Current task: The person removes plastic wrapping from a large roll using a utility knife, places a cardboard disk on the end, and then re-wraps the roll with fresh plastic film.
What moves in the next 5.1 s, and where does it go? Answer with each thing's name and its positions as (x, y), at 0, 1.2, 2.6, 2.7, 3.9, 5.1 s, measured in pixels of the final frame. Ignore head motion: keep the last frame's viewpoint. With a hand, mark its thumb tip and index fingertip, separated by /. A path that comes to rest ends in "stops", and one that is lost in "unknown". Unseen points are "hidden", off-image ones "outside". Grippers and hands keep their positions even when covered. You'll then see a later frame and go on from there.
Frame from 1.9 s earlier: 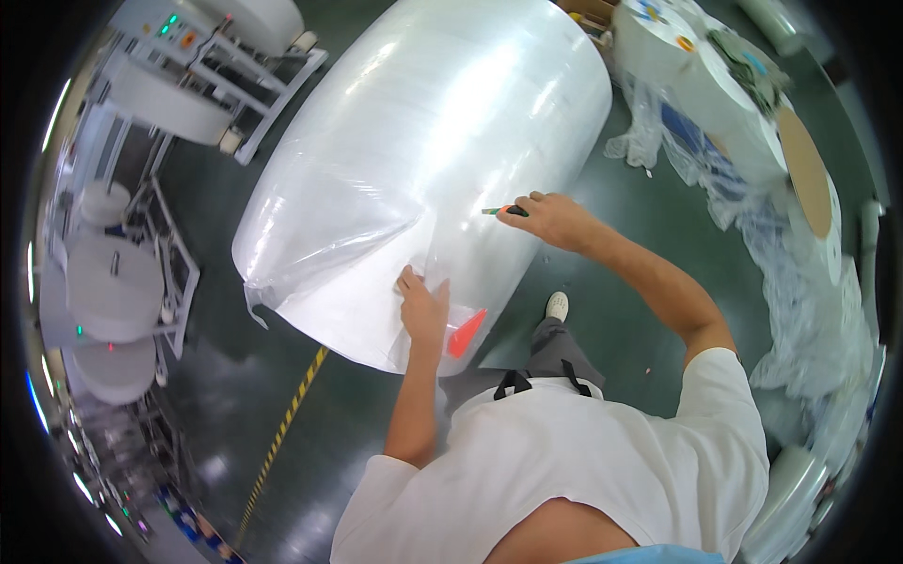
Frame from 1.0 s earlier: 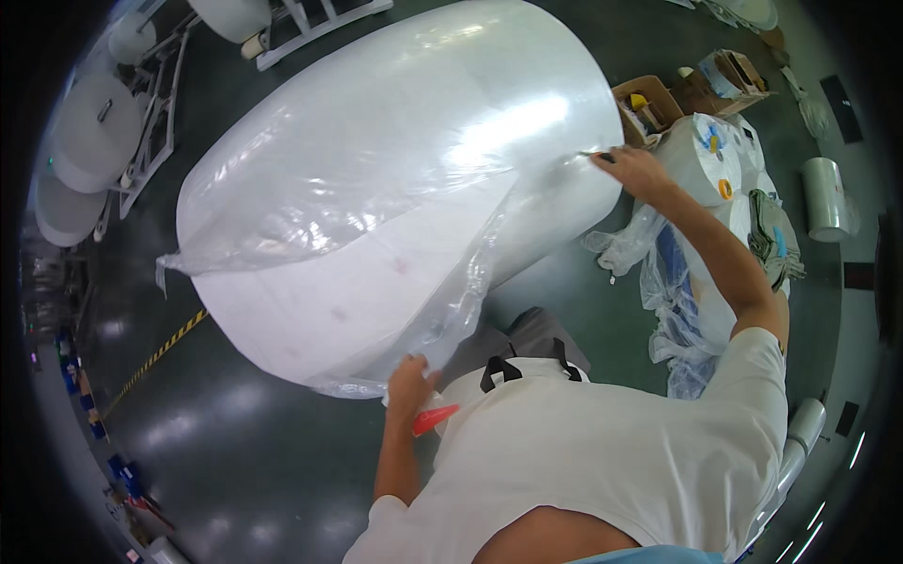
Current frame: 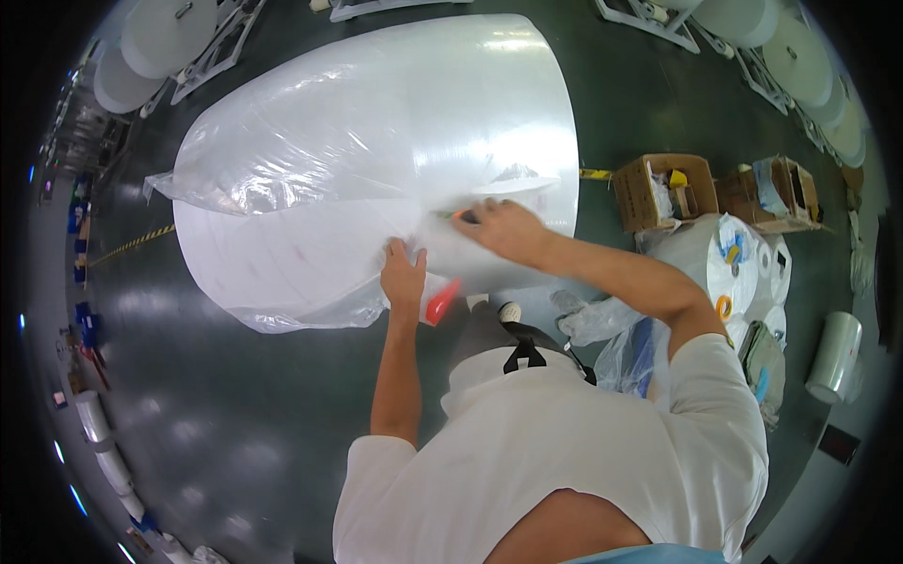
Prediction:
orange and green utility knife: (464, 216) (504, 196) (613, 171) (613, 170) (602, 124) outside
QR code label with red tape: (440, 300) (488, 282) (544, 309) (552, 302) (585, 324) (624, 128)
clear outer plastic wrap: (388, 183) (397, 193) (417, 161) (421, 158) (381, 174) (345, 350)
left hand: (419, 249)/(407, 250) (444, 247)/(427, 247) (512, 264)/(495, 248) (522, 255)/(504, 236) (546, 308)/(537, 311) (586, 132)/(566, 129)
right hand: (487, 230)/(465, 216) (523, 206)/(505, 197) (631, 184)/(603, 173) (631, 186)/(603, 175) (606, 140)/(592, 118) outside

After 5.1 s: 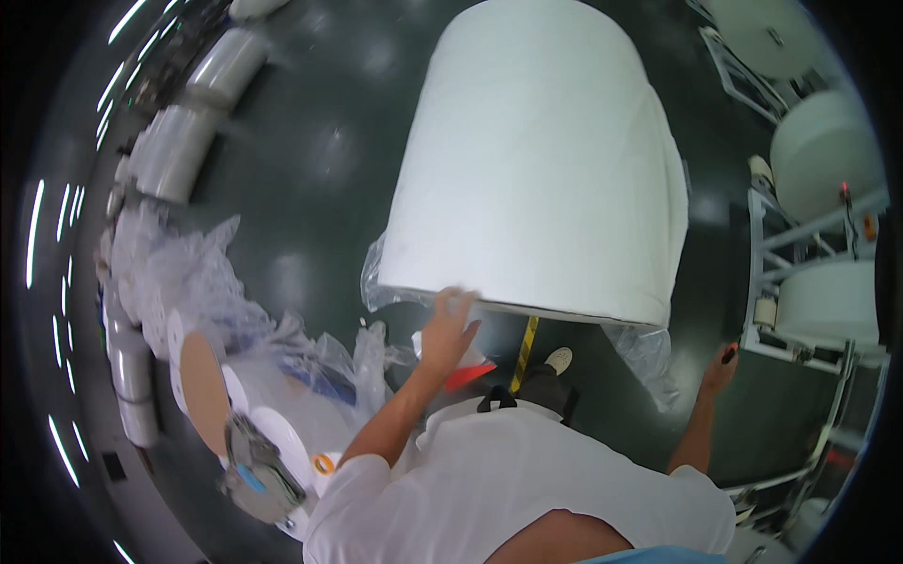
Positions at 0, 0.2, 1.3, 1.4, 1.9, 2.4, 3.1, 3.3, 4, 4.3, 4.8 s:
orange and green utility knife: (729, 352) (590, 326) (258, 228) (244, 211) (249, 102) (313, 19) outside outside outside outside outside
QR code label with red tape: (466, 369) (447, 375) (217, 240) (205, 223) (197, 150) (278, 69) (470, 2) (481, 10) outside (593, 17) (592, 65)
white round disk: (522, 310) (480, 309) (241, 222) (230, 209) (235, 124) (337, 20) outside (528, 10) outside outside (456, 17)
white wrapping sheet: (536, 169) (536, 169) (536, 169) (536, 169) (536, 169) (536, 169) (536, 169) (536, 169) (536, 169) (536, 169) (556, 162)
left hand: (474, 327)/(471, 296) (464, 331)/(460, 303) (224, 211)/(219, 209) (213, 197)/(208, 195) (211, 133)/(202, 131) (299, 49)/(301, 50) outside (506, 6)/(507, 10) outside (594, 17)/(602, 26) (611, 66)/(611, 69)
right hand: (722, 347)/(727, 350) (592, 327)/(590, 308) (263, 227)/(256, 221) (249, 208)/(243, 203) (254, 97)/(251, 96) (320, 14)/(319, 13) outside (495, 1)/(504, 1) outside outside outside

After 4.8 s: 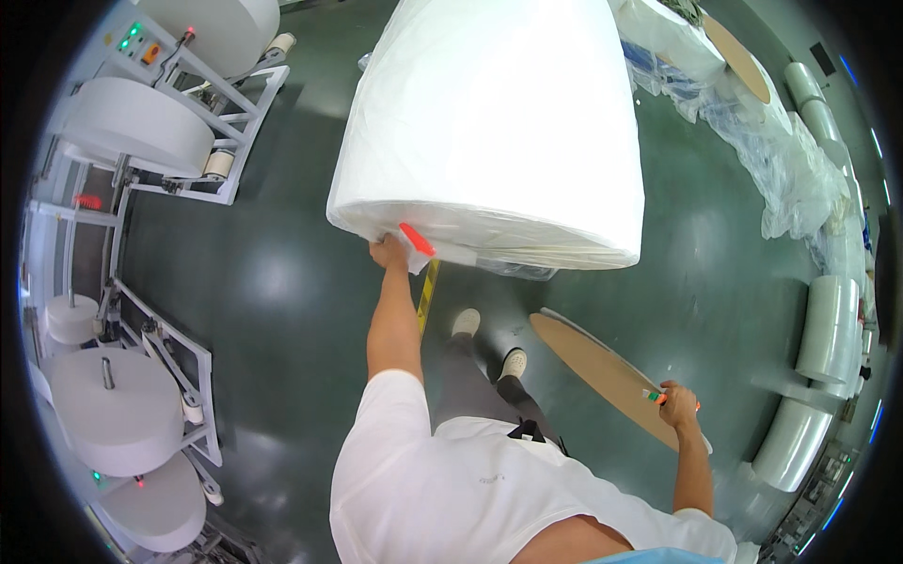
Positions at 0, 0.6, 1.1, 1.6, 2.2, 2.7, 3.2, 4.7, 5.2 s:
orange and green utility knife: (659, 398) (669, 371) (672, 359) (696, 403) (724, 448) (741, 480) (827, 409) (734, 344) (739, 345)
QR code label with red tape: (415, 245) (287, 315) (416, 243) (272, 278) (713, 484) (617, 323) (538, 280) (617, 240) (442, 263)
white round disk: (621, 360) (634, 299) (635, 280) (663, 314) (633, 522) (689, 521) hidden (743, 323) (755, 291)
brown cardboard disk: (614, 381) (612, 375) (615, 361) (633, 393) (642, 483) (715, 444) (801, 322) (691, 286) (686, 291)
white wrapping sheet: (494, 127) (461, 126) (471, 122) (470, 131) (711, 301) (680, 184) stops
clear inner plastic film: hidden hidden hidden hidden (774, 268) (774, 268) (620, 153) (747, 149) (667, 130)
left hand: (388, 230)/(386, 235) (251, 304)/(247, 306) (386, 219)/(376, 219) (275, 214)/(280, 204) (732, 477)/(732, 476) (619, 277)/(609, 269) (514, 240)/(505, 235) (624, 144)/(615, 144) (451, 193)/(466, 221)
right hand: (668, 401)/(666, 399) (670, 378)/(674, 380) (675, 366)/(679, 369) (697, 405)/(702, 407) (708, 446)/(710, 450) (734, 482)/(733, 486) (825, 401)/(823, 408) (725, 341)/(728, 346) (729, 342)/(732, 343)

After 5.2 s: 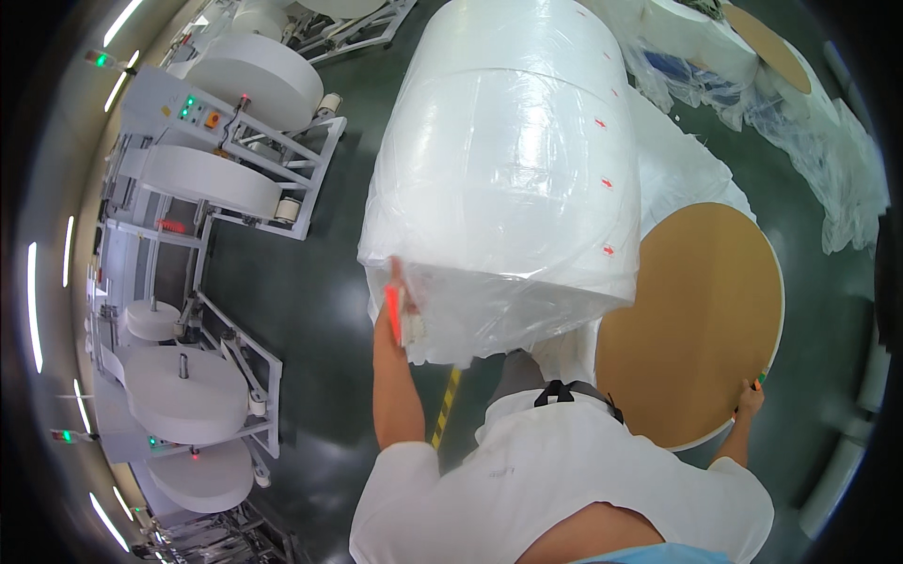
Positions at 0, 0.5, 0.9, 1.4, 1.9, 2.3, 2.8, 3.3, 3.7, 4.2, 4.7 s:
orange and green utility knife: (759, 382) (746, 375) (746, 389) (764, 428) (747, 442) (742, 451) (744, 442) (759, 431) (755, 387) (757, 357) (767, 327)
QR code label with red tape: (402, 316) (356, 272) (371, 335) (581, 317) (581, 325) (569, 310) (576, 337) (424, 335) (369, 299) (380, 329) (466, 349)
white round disk: (780, 317) (766, 330) (768, 348) (793, 380) (782, 395) (779, 407) (783, 392) (800, 353) hidden hidden hidden
brown cardboard disk: (691, 324) (687, 313) (691, 317) (719, 354) (715, 357) (713, 361) (713, 357) (709, 365) (693, 342) (691, 323) (700, 310)
clear inner plastic film: (501, 197) (483, 144) (512, 189) (583, 188) (594, 183) (596, 183) (586, 183) (511, 215) (392, 214) (308, 223) (307, 298)
left hand: (401, 264)/(428, 281) (324, 214)/(335, 216) (338, 317)/(369, 305) (570, 278)/(584, 284) (575, 290)/(585, 293) (571, 283)/(579, 285) (593, 317)/(592, 311) (378, 318)/(405, 312) (359, 256)/(371, 273) (385, 260)/(389, 275) (486, 274)/(488, 292)
right hand: (747, 379)/(753, 379) (737, 371)/(746, 369) (738, 382)/(743, 388) (756, 419)/(756, 422) (742, 431)/(738, 439) (737, 439)/(734, 445) (738, 432)/(736, 435) (754, 419)/(760, 423) (748, 373)/(754, 381) (751, 349)/(754, 357) (755, 318)/(762, 330)

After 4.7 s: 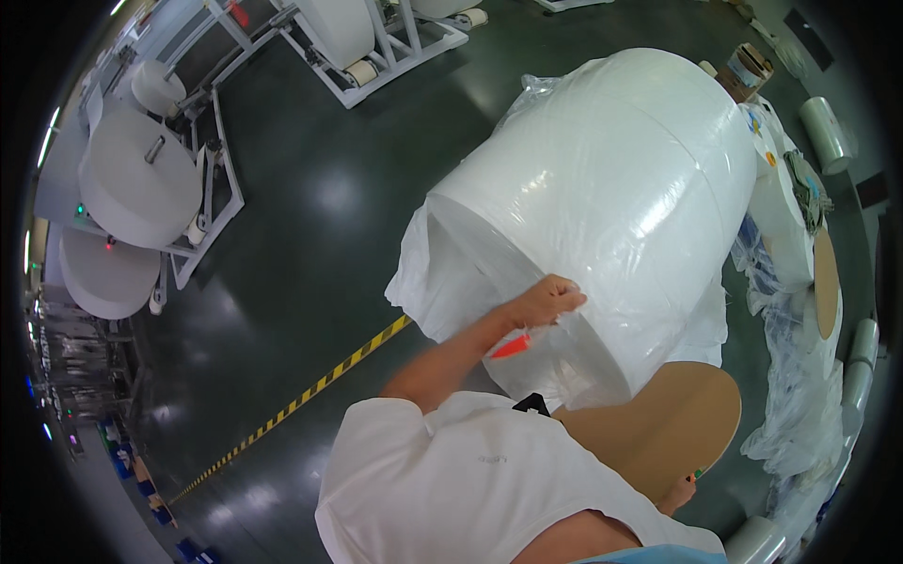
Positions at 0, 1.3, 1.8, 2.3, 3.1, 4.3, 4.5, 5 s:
orange and green utility knife: (693, 478) (670, 465) (676, 489) (675, 501) (668, 502) (665, 505) (666, 504) (677, 464)
QR code label with red tape: (514, 344) (396, 229) (521, 301) (443, 209) (525, 371) (682, 437) (719, 454) hidden
brown cardboard disk: (656, 430) (643, 424) (653, 438) (655, 443) (658, 441) (651, 457) (651, 457) (659, 436)
clear inner plastic film: (593, 240) (594, 238) (645, 243) (611, 230) (583, 200) (742, 343) (772, 371) (722, 220)
left hand: (584, 297)/(571, 311) (393, 188)/(411, 200) (545, 242)/(530, 266) (467, 170)/(458, 184) (548, 365)/(543, 351) (715, 415)/(713, 422) (752, 430)/(750, 437) outside
right hand: (691, 466)/(686, 477) (666, 455)/(665, 462) (674, 487)/(676, 491) (676, 495)/(671, 503) (666, 496)/(664, 503) (664, 504)/(663, 508) (664, 503)/(663, 508) (700, 442)/(698, 448)

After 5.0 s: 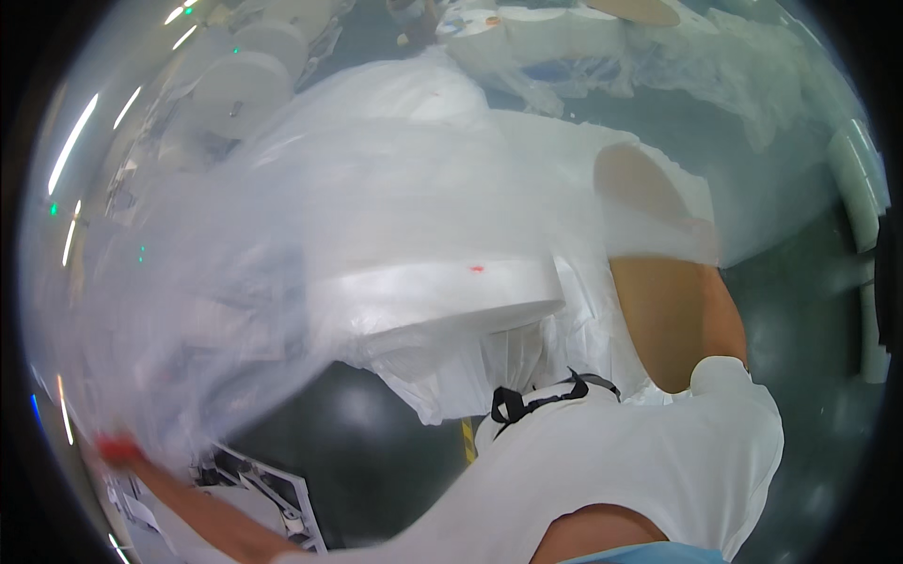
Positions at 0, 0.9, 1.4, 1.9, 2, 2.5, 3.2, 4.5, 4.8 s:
orange and green utility knife: (699, 254) (588, 216) (645, 210) (755, 133) (768, 110) (739, 52) (668, 12) outside outside
QR code label with red tape: (116, 448) (413, 421) (432, 347) (498, 414) (535, 416) (619, 369) (666, 250) (464, 19) (433, 6)
white round disk: hidden hidden hidden (700, 78) hidden hidden hidden (415, 3) (385, 14)
brown cardboard disk: (656, 268) (599, 260) (644, 245) (703, 179) (712, 156) (694, 79) (653, 47) (461, 10) (432, 22)
clear inner plastic film: (339, 240) (406, 391) (479, 361) (473, 377) (469, 373) (533, 356) (611, 280) hidden hidden
large white roll: (423, 211) (423, 211) (423, 211) (483, 192) (478, 190) (485, 166) (512, 134) (438, 247) (438, 247)
left hand: (155, 408)/(142, 397) (377, 390)/(403, 391) (390, 321)/(419, 321) (423, 339)/(440, 337) (449, 332)/(460, 335) (582, 305)/(577, 323) (641, 255)/(643, 267) (437, 26)/(444, 19) (401, 14)/(411, 8)
right hand: (683, 223)/(690, 225) (598, 229)/(601, 227) (650, 220)/(652, 221) (756, 140)/(758, 140) (765, 118)/(768, 119) (733, 57)/(737, 60) (668, 15)/(670, 16) outside outside

